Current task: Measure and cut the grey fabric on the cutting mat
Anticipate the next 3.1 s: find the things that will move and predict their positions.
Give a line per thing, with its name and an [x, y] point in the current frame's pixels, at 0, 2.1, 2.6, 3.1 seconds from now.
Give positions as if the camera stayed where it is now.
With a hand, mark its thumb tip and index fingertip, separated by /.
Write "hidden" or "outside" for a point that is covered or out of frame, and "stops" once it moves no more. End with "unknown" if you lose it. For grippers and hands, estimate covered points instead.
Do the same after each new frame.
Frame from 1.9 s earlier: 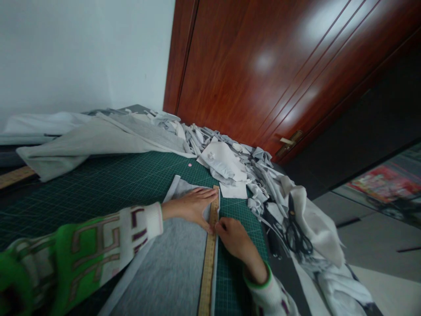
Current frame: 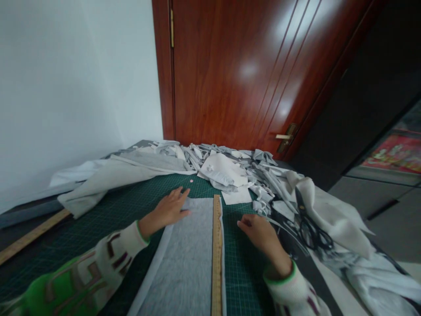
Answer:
large grey fabric: [115, 177] [120, 177] [108, 165] [128, 136]
short wooden ruler: [217, 255] hidden hidden [233, 211]
left hand: [189, 211]/[190, 191] [114, 191]/[112, 182] [94, 131]/[88, 127] outside

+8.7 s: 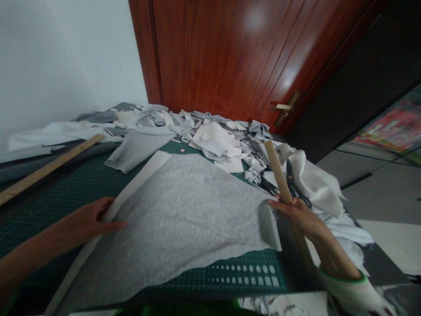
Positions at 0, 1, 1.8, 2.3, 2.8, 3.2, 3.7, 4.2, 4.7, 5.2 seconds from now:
large grey fabric: [178, 219] hidden [177, 246] [186, 240] [176, 237] [170, 234] [164, 230] [157, 227] [146, 211] [144, 210]
short wooden ruler: [286, 193] hidden [293, 242] [279, 226] [250, 185] [230, 189] [231, 182] [224, 180] [182, 135] [192, 141]

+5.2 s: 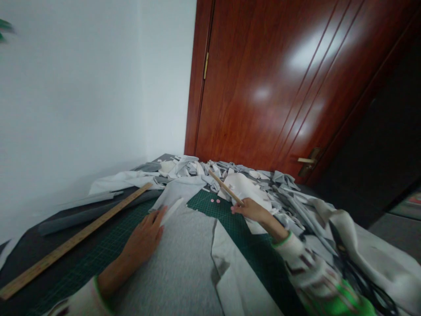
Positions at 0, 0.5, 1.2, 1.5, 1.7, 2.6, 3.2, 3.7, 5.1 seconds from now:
large grey fabric: [181, 268] [187, 295] [223, 299] [226, 301] [231, 303] [225, 295] [229, 295] [257, 312] [258, 315]
short wooden ruler: [230, 193] [221, 291] [289, 239] [288, 245] [290, 229] [315, 272] [318, 259] [336, 255] [344, 242]
left hand: [160, 224]/[165, 210] [163, 228]/[163, 221] [167, 229]/[169, 226] [158, 240]/[161, 234] unknown
right hand: [231, 209]/[234, 215] [242, 315]/[237, 312] [297, 256]/[306, 270] [298, 259]/[300, 266] [302, 252]/[299, 250] [319, 272]/[309, 260] [326, 268]/[323, 270] [354, 274]/[352, 281] [358, 260]/[356, 261]

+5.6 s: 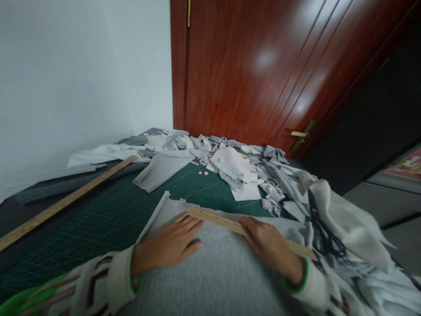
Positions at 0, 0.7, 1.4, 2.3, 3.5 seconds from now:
large grey fabric: [217, 268] [202, 258] [186, 260] [200, 257] [204, 258]
short wooden ruler: [243, 230] [211, 222] [191, 220] [191, 215] [195, 212]
left hand: [201, 245]/[208, 225] [157, 223]/[171, 204] [153, 230]/[158, 194] [163, 247]/[177, 215] [164, 243]/[180, 212]
right hand: [245, 233]/[239, 230] [215, 229]/[209, 223] [195, 225]/[190, 222] [206, 225]/[197, 217] [230, 223]/[225, 217]

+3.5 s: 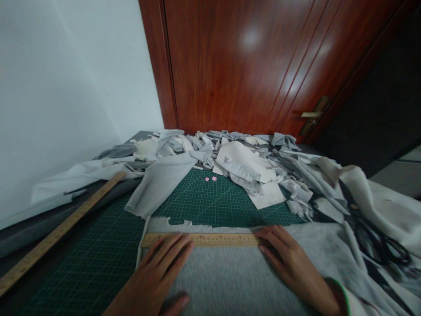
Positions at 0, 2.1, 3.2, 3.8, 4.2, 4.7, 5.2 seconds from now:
large grey fabric: [227, 276] [236, 266] stops
short wooden ruler: [214, 240] hidden [205, 241] [197, 244] [191, 245] stops
pink tailor's chalk: [214, 178] [214, 178] [214, 179] [178, 224] [166, 229] [164, 231] [177, 231]
right hand: [262, 246]/[254, 239] [270, 191]/[261, 192] [213, 185]/[214, 185] [176, 225]/[183, 236] [164, 232]/[165, 238] [162, 231]/[166, 237] [175, 230]/[179, 236]

